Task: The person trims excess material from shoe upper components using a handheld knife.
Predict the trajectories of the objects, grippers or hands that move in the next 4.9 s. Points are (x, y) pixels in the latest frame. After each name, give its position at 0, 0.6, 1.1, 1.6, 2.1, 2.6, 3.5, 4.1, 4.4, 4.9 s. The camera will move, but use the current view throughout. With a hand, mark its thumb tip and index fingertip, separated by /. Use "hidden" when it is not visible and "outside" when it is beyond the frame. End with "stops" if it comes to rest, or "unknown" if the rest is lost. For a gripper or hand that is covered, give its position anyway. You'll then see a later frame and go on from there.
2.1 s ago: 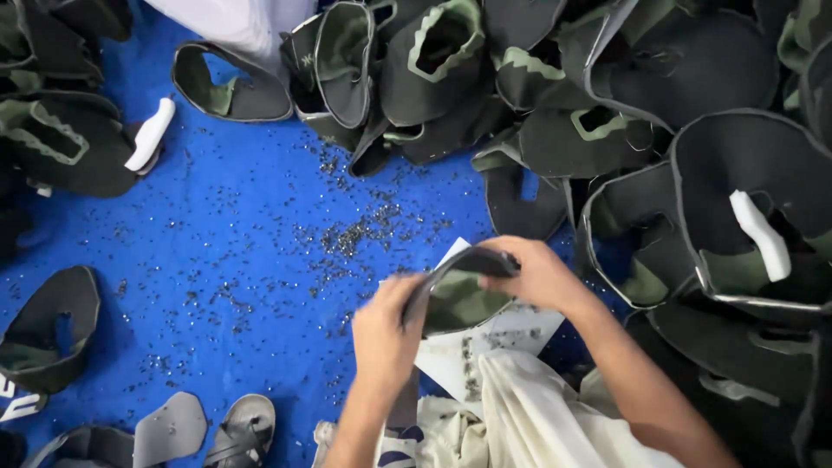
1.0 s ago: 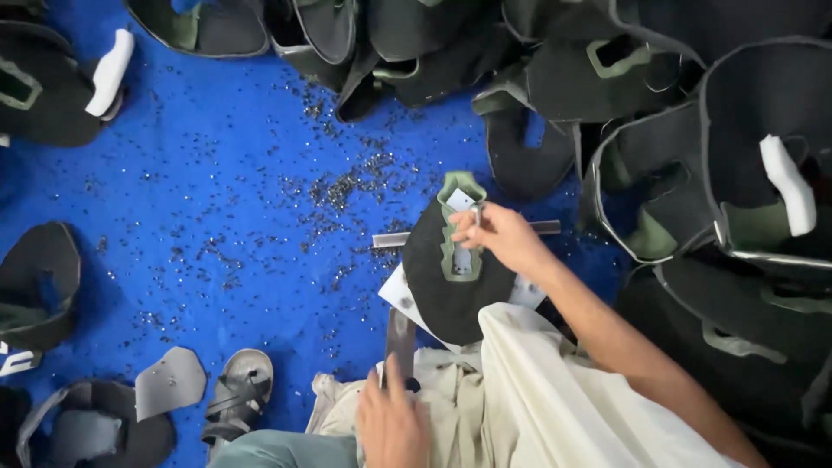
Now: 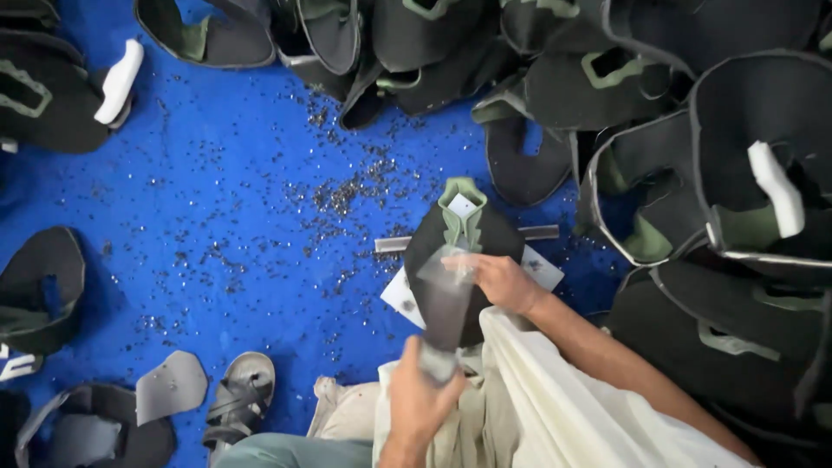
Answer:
flat metal bar with wrapped handle: (445, 319) (405, 434) (356, 331) (439, 310) (433, 308) (236, 360) (284, 394) (393, 334) (388, 436) (308, 345)
small metal hole punch: (462, 265) (470, 251) (472, 226) (491, 217) (465, 242) (475, 204) (446, 248) (452, 239) (446, 252) (450, 221)
left hand: (455, 380)/(424, 353) (414, 427)/(394, 417) (412, 394)/(388, 391) (454, 370)/(428, 356) (463, 348)/(429, 329) (419, 398)/(371, 379) (396, 429)/(368, 409) (426, 395)/(398, 388) (408, 422)/(378, 419) (410, 403)/(374, 399)
right hand: (467, 269)/(454, 263) (468, 259)/(454, 252) (472, 224)/(466, 226) (478, 221)/(474, 223) (464, 233)/(452, 221) (471, 199)/(465, 204) (442, 258)/(437, 259) (448, 236)/(445, 243) (441, 257)/(436, 257) (444, 226)/(440, 228)

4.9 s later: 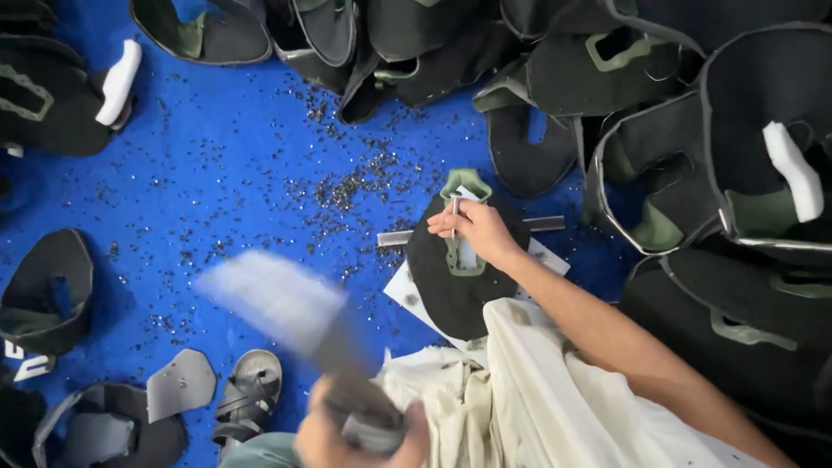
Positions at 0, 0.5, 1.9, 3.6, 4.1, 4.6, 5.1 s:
flat metal bar with wrapped handle: (312, 341) (407, 301) (402, 383) hidden hidden hidden (427, 368)
small metal hole punch: (455, 214) (472, 197) (547, 173) hidden (522, 278) (561, 200) (493, 223)
dark shoe upper with green lining: (329, 26) (329, 26) (329, 26) (329, 26) (364, 11) (494, 170) (442, 216)
black shoe upper with green heel and logo: hidden hidden outside outside (316, 2) (406, 113) (303, 202)
black shoe upper with grey edging: (316, 72) (316, 72) (316, 72) (316, 72) (313, 77) (416, 197) (350, 199)
left hand: (414, 398)/(378, 394) (436, 361)/(408, 353) (418, 402)/(385, 371) (57, 23)/(26, 32) (358, 42)/(340, 22) (438, 177)/(418, 149) (368, 240)/(344, 233)
right hand: (449, 219)/(445, 221) (464, 196)/(456, 204) (535, 173)/(526, 171) unknown

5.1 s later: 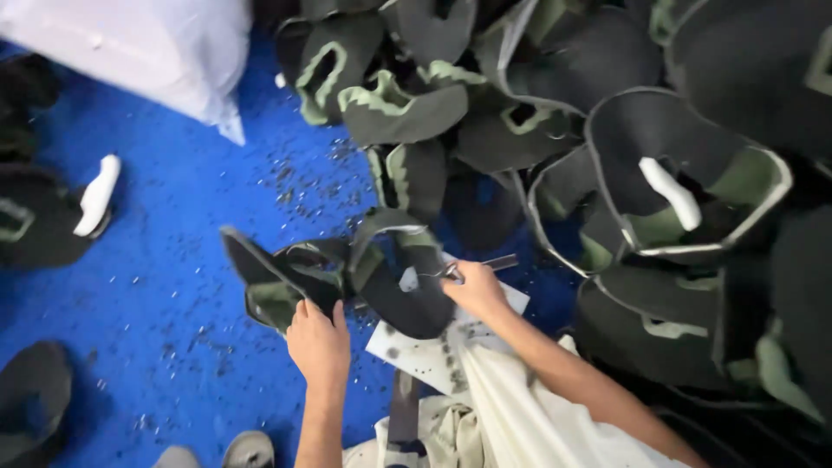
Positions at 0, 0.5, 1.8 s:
small metal hole punch: (450, 272) (466, 276) (476, 273)
dark shoe upper with green lining: (400, 273) (420, 325) (441, 296)
black shoe upper with green heel and logo: (273, 279) (278, 250) (278, 250)
black shoe upper with grey edging: (316, 270) (290, 305) (290, 305)
left hand: (339, 305)/(316, 301) (418, 386)/(418, 336) (428, 330)/(410, 279)
right hand: (443, 282)/(449, 267) (464, 280)/(449, 285) (464, 288)/(441, 256)

